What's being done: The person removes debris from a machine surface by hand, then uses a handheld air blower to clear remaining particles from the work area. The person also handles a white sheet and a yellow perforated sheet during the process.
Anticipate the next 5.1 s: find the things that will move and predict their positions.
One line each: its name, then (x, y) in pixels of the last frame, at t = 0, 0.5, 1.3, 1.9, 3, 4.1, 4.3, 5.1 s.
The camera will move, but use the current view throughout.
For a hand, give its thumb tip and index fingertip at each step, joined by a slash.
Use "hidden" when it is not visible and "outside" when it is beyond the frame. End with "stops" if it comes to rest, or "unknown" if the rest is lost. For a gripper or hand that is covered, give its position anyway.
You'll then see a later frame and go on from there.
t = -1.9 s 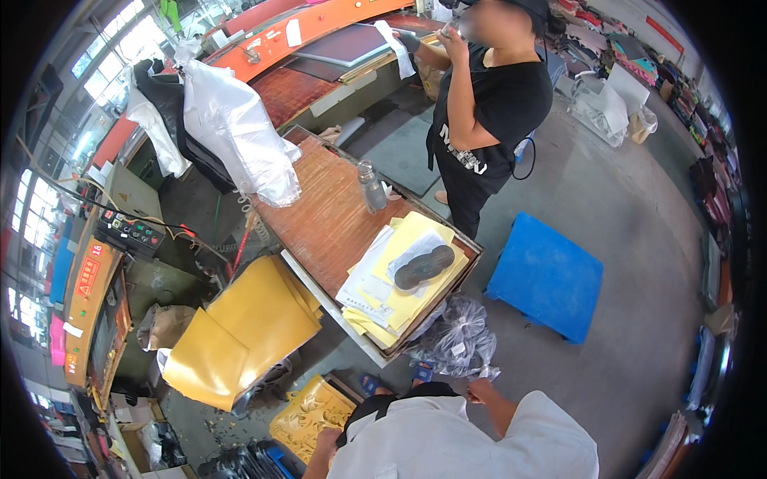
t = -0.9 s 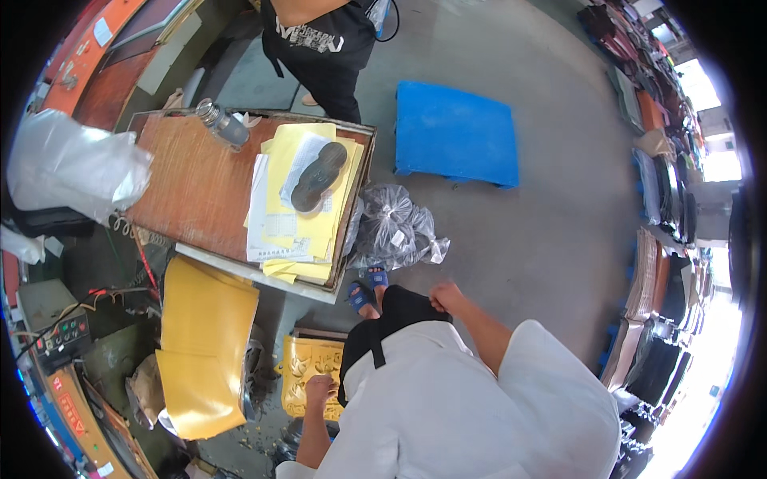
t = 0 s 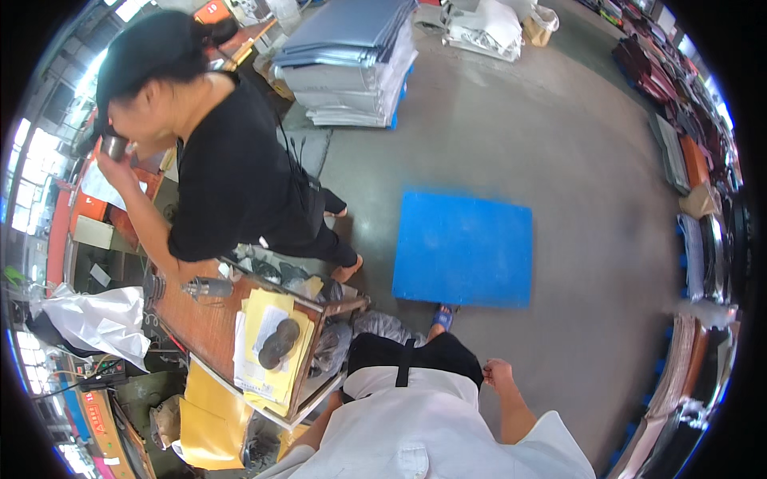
left hand: (348, 395)/(346, 393) (358, 323)/(360, 329) (356, 226)/(362, 230) (374, 163)/(378, 164) (318, 131)/(324, 132) (259, 161)/(257, 163) (247, 172)/(249, 173) (254, 178)/(257, 178)
right hand: (487, 369)/(484, 365) (477, 279)/(475, 282) (371, 93)/(370, 94) (351, 88)/(352, 88) (223, 176)/(228, 175) (210, 290)/(207, 288) (213, 288)/(211, 287) (220, 287)/(218, 285)

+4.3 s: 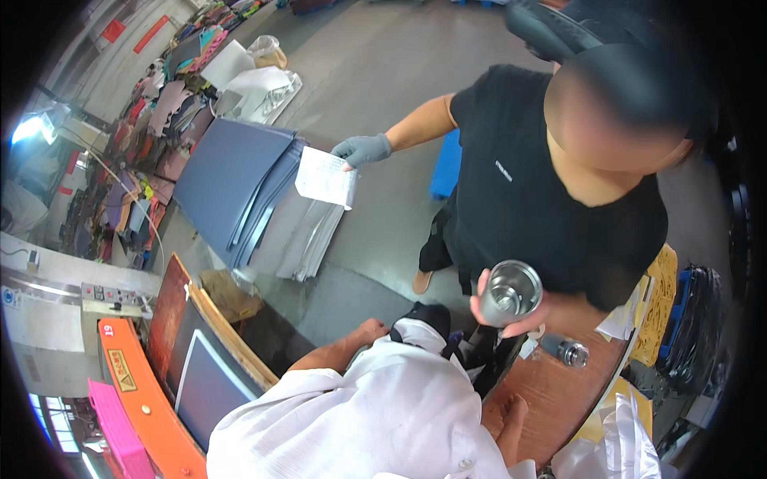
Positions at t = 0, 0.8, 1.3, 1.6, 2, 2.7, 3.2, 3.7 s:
left hand: (387, 329)/(383, 331) (399, 318)/(396, 319) (373, 301)/(371, 300) (367, 291)/(362, 293) (363, 280)/(360, 281) (294, 288)/(292, 292) (281, 154)/(281, 164) (292, 167)/(285, 178)
right hand: (516, 395)/(515, 397) (512, 389)/(508, 392) (506, 393)/(504, 393) (501, 396)/(500, 396) (489, 391)/(489, 390) (411, 324)/(410, 326) (429, 231)/(427, 238) (441, 137)/(440, 143)

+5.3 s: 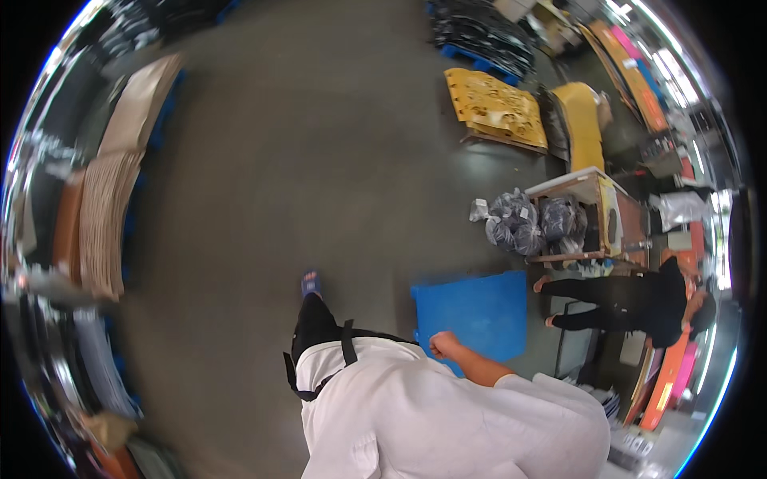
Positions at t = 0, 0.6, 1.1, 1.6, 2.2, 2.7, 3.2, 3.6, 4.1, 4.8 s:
left hand: (329, 415)/(335, 419) (255, 161)/(258, 171) (325, 84)/(322, 89) (416, 3)/(415, 4) (462, 22)/(459, 22) (530, 24)/(529, 25) (543, 37)/(542, 38) (555, 40)/(553, 41) (561, 40)/(560, 41) (591, 43)/(590, 44)
right hand: (428, 340)/(428, 343) (405, 236)/(403, 241) (471, 93)/(467, 94) (442, 93)/(438, 97) (520, 75)/(520, 74) (548, 72)/(546, 72) (579, 79)/(578, 77) (572, 80)/(572, 79) (571, 74)/(570, 73) (605, 59)/(605, 60)

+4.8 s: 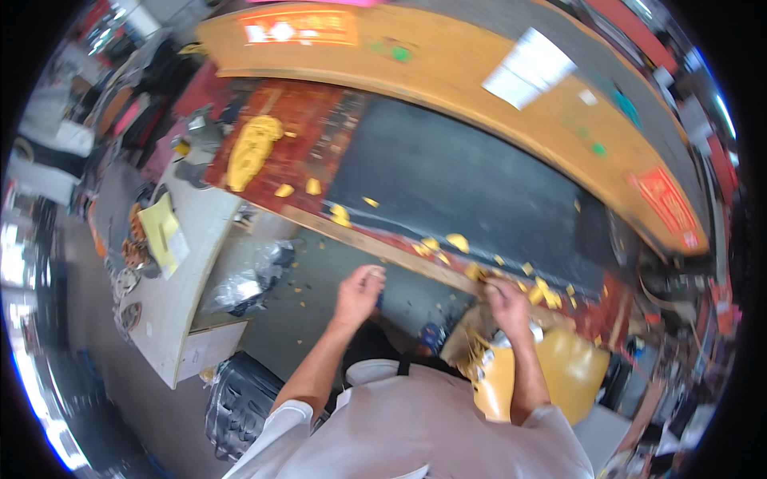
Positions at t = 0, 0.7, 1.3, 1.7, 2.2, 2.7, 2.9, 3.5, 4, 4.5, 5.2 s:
handful of yellow scraps: (340, 214) (340, 214) (341, 215) (342, 215) (359, 209) (456, 244) (453, 247) (463, 297) (502, 355) hidden hidden
small bunch of yellow scraps: (284, 190) (284, 190) (295, 196) (331, 207) (345, 192) (371, 209) (406, 235) (451, 279) (486, 315) (515, 352) hidden
left hand: (376, 273)/(380, 270) (262, 232)/(270, 236) (298, 203)/(295, 193) (330, 213)/(336, 201) (345, 200)/(348, 192) (368, 213)/(370, 207) (400, 237)/(409, 232) (418, 248)/(426, 242) (491, 308)/(487, 313) (522, 348)/(515, 348) (517, 380)/(519, 379)
right hand: (492, 288)/(489, 281) (376, 191)/(374, 185) (324, 201)/(327, 189) (348, 225)/(360, 216) (361, 220)/(374, 211) (449, 253)/(462, 245) (443, 249)/(453, 250) (475, 300)/(467, 291) (508, 350)/(505, 347) (511, 329)/(508, 329) (525, 352)/(522, 349)

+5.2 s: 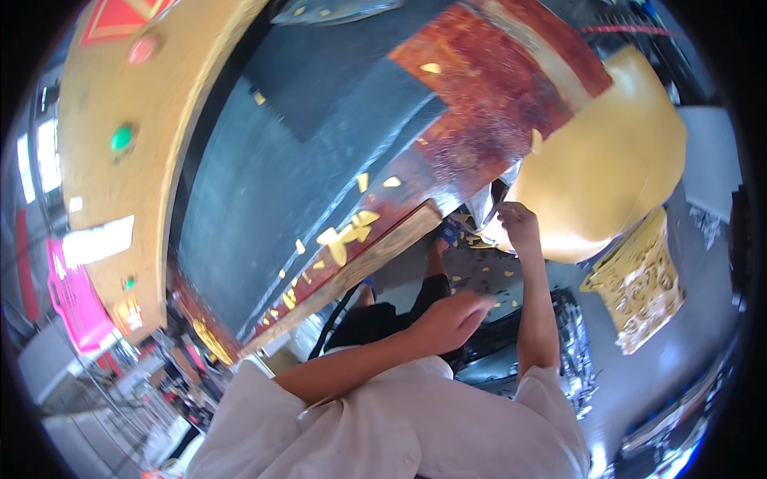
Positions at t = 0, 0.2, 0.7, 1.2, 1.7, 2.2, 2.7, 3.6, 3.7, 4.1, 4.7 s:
cluster of yellow scraps: (345, 236) (345, 236) (365, 209) (434, 218) (491, 227) (534, 235) (377, 208) hidden hidden hidden (359, 316)
left hand: (475, 309)/(482, 300) (347, 306)/(347, 291) (358, 229)/(367, 225) (353, 219)/(367, 211) (332, 203)/(372, 198) (424, 285)/(428, 269) (319, 245)/(312, 234) (291, 305)/(291, 296) (292, 303)/(292, 294) (283, 298)/(286, 295) (302, 323)/(300, 308)
right hand: (504, 212)/(501, 207) (472, 226)/(468, 211) (355, 216)/(367, 189) (345, 213)/(364, 203) (359, 192)/(376, 193) (539, 211)/(527, 208) (391, 213)/(410, 195) (303, 292)/(314, 277) (303, 292)/(314, 278) (301, 280)/(310, 273) (359, 286)/(352, 298)

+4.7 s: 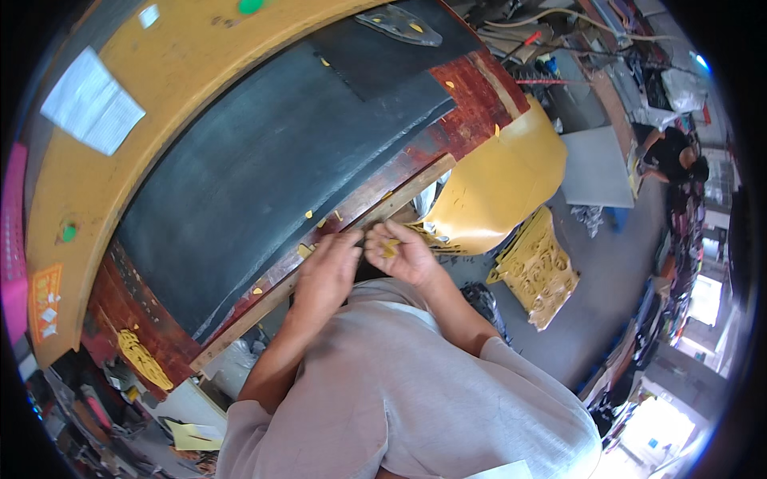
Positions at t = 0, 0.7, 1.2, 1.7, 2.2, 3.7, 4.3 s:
cluster of yellow scraps: (389, 248) (421, 237) (439, 230) hidden hidden hidden hidden
left hand: (350, 250)/(349, 234) (309, 245)/(296, 244) (426, 225)/(419, 210) (351, 261)/(346, 260) (356, 298)/(352, 298) (301, 234)/(299, 226) (287, 255)/(284, 248)
right hand: (392, 218)/(385, 231) (423, 217)/(417, 212) (444, 208)/(429, 213) (449, 216)/(446, 213) (455, 231)/(455, 232) (488, 139)/(487, 125) (329, 70)/(324, 63)

